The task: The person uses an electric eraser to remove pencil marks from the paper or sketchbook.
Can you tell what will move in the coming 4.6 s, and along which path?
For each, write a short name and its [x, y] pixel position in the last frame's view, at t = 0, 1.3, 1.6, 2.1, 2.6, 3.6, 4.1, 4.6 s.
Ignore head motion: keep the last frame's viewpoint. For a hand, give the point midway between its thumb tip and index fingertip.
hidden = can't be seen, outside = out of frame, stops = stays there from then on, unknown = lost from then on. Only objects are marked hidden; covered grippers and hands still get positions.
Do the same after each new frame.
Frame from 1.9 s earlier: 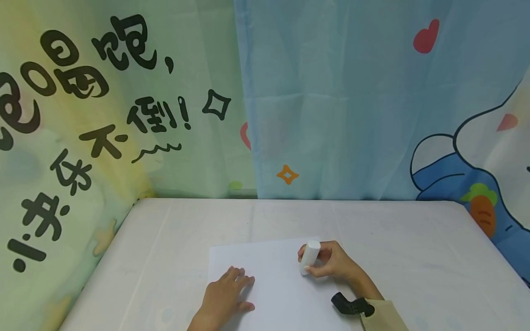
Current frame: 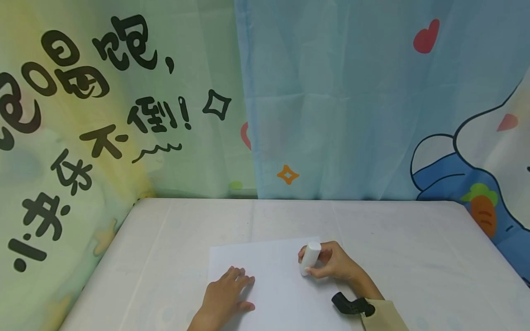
white electric eraser: [310, 257] [310, 252] [310, 253] [310, 256] [310, 254] [317, 248] [321, 240] [336, 249]
right hand: [318, 258] [318, 252] [318, 254] [317, 256] [318, 254] [323, 247] [326, 230] [344, 229]

